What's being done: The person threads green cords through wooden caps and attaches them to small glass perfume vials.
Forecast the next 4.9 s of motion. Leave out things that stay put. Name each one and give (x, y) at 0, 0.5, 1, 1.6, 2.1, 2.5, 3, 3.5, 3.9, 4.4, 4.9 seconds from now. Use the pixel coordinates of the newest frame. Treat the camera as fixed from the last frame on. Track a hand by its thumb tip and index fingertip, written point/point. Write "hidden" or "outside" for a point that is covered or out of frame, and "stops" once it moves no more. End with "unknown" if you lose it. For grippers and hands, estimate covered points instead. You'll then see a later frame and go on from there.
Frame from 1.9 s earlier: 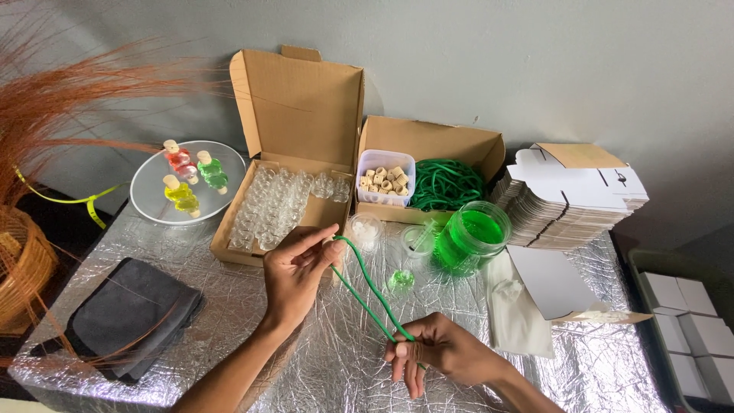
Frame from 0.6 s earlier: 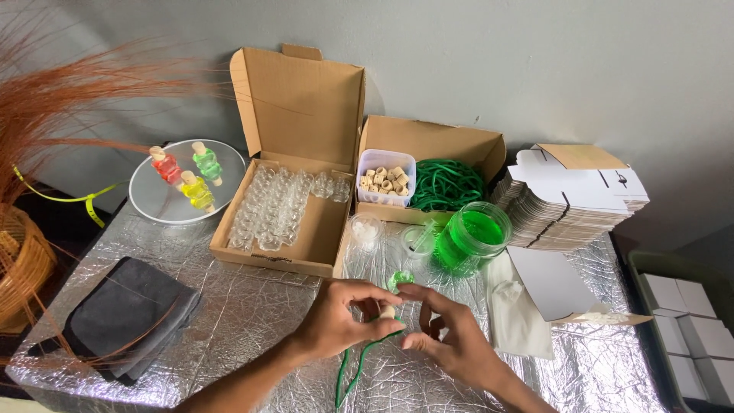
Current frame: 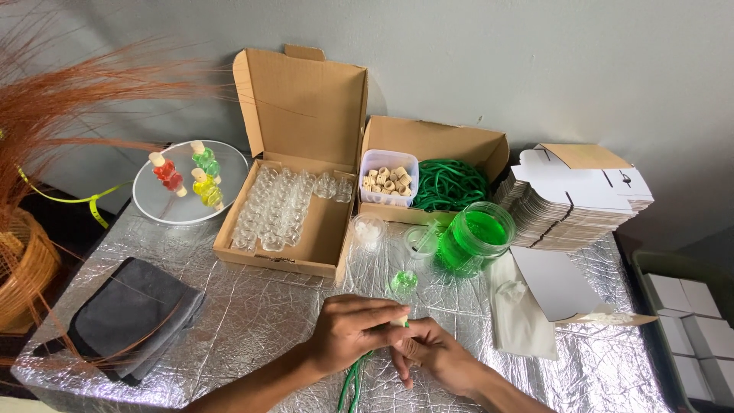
green cord: (353, 379) (391, 374) (356, 293) (359, 324) (387, 384) (394, 384) (395, 390) (411, 385) (415, 395) (419, 389) (366, 301)
wooden cap: (399, 320) (387, 315) (305, 237) (346, 269) (402, 334) (401, 335) (403, 341) (396, 322) (395, 318) (390, 313) (338, 266)
left hand: (406, 333)/(407, 309) (398, 328)/(395, 314) (314, 237)/(303, 225) (356, 276)/(346, 273) (408, 353)/(396, 335) (404, 351)/(395, 337) (407, 357)/(396, 347) (403, 333)/(393, 324) (405, 329)/(393, 321) (398, 318)/(396, 308) (349, 268)/(350, 264)
right hand: (391, 344)/(393, 367) (387, 362)/(382, 372) (398, 351)/(395, 366) (393, 380)/(381, 349) (388, 352)/(384, 356) (386, 356)/(385, 369) (383, 369)/(399, 387) (410, 349)/(377, 322) (400, 333)/(391, 332) (403, 325)/(400, 345) (393, 338)/(394, 359)

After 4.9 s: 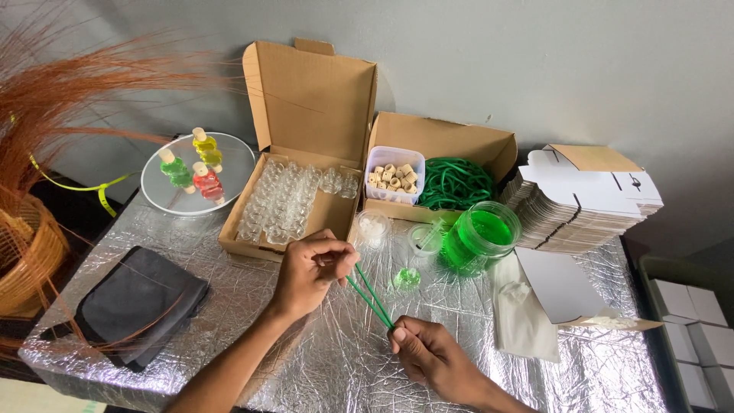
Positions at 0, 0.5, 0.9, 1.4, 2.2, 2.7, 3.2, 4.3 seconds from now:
green cord: (372, 297) (364, 273) (379, 261) (379, 258) (380, 262) (373, 315) (421, 372) (418, 324)
wooden cap: (344, 262) (310, 237) (317, 233) (314, 230) (317, 230) (345, 262) (394, 314) (401, 309)
left hand: (355, 264)/(357, 260) (315, 228)/(318, 239) (319, 228)/(324, 232) (316, 224)/(319, 229) (319, 226)/(322, 227) (351, 259)/(353, 260) (405, 320)/(402, 308) (407, 323)/(407, 304)
right hand: (398, 335)/(397, 356) (420, 315)/(411, 330) (446, 288)/(444, 305) (447, 289)/(440, 309) (452, 294)/(437, 300) (416, 373)/(401, 342) (389, 347)/(401, 341) (403, 326)/(406, 334)

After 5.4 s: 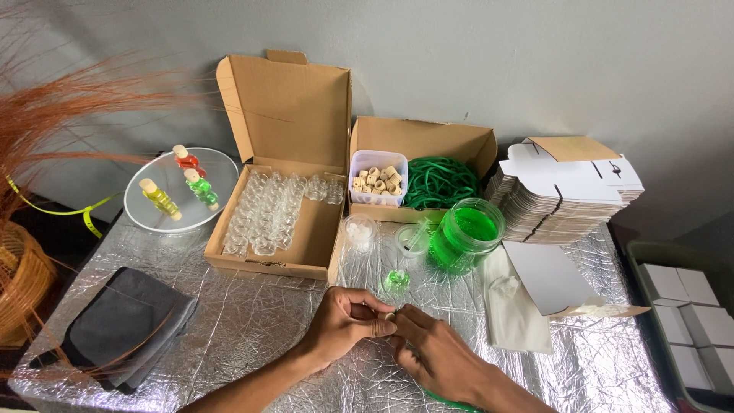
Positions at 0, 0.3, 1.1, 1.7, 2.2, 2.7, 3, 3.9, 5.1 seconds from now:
green cord: (442, 399) (396, 310) (393, 336) (400, 337) (383, 304) (343, 280) (342, 283) (360, 296) (379, 330)
wooden cap: (387, 318) (387, 313) (389, 316) (388, 327) (368, 289) (296, 231) (292, 229) (311, 243) hidden
left hand: (395, 331)/(395, 314) (393, 324)/(394, 307) (394, 327)/(399, 313) (390, 328)/(399, 329) (371, 289)/(380, 288) (295, 232)/(309, 226) (291, 231)/(305, 224) (314, 241)/(324, 238) (395, 324)/(406, 308)
right hand: (403, 349)/(388, 342) (394, 345)/(386, 348) (403, 351)/(397, 357) (376, 349)/(374, 351) (391, 324)/(392, 345) (383, 332)/(380, 355) (379, 344)/(372, 356) (406, 362)/(407, 375) (396, 322)/(387, 309)

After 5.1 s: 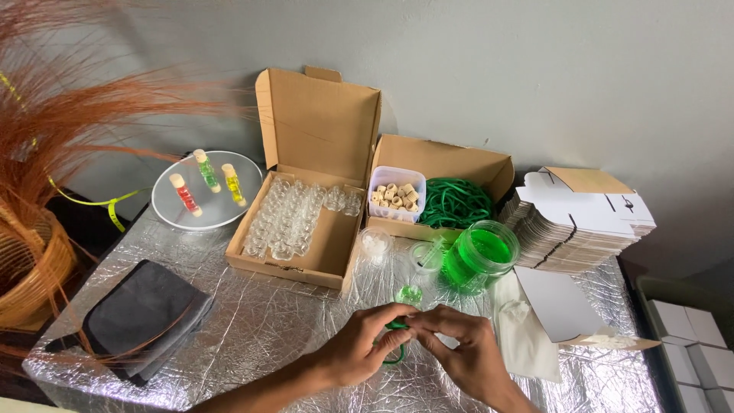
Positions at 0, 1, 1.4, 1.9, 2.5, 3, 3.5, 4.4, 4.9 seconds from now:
green cord: (396, 340) (361, 341) (356, 338) (358, 335) (359, 339) (361, 338) (368, 336) (372, 326) (376, 318)
wooden cap: hidden (356, 354) (355, 349) (357, 345) (358, 348) (360, 349) (361, 351) (364, 343) (370, 342)
small wooden bead: hidden hidden hidden hidden (406, 181) (405, 190) (426, 273) (414, 289) (415, 292)
left hand: (413, 335)/(422, 321) (382, 292)/(388, 307) (384, 291)/(382, 303) (384, 287)/(388, 301) (385, 290)/(389, 303) (380, 287)/(387, 296) (386, 294)/(399, 287) (395, 299)/(399, 293) (399, 292)/(401, 278)
right hand: (412, 334)/(404, 320) (413, 187)/(398, 196) (382, 194)/(385, 203) (380, 194)/(398, 193) (412, 180)/(396, 179) (420, 197)/(402, 193) (431, 280)/(415, 266) (419, 296)/(414, 289) (413, 301)/(410, 281)

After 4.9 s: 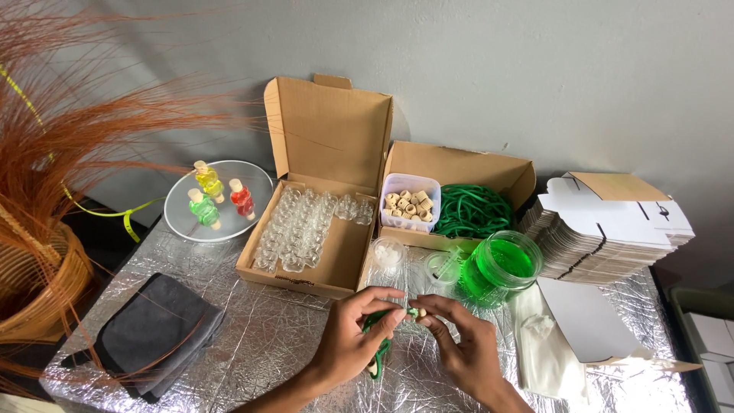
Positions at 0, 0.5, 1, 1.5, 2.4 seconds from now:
green cord: (380, 342) (377, 339) (377, 341) (380, 341) (432, 309)
small wooden bead: (421, 312) (418, 314) (415, 317) (407, 326) (395, 319)
left hand: (403, 316)/(406, 299) (407, 323)/(410, 314) (405, 326)/(409, 319) (405, 329)/(405, 307) (401, 333)/(398, 322)
right hand: (419, 322)/(416, 301) (416, 327)/(415, 304) (414, 330)/(414, 305) (408, 337)/(409, 329) (495, 296)/(484, 302)

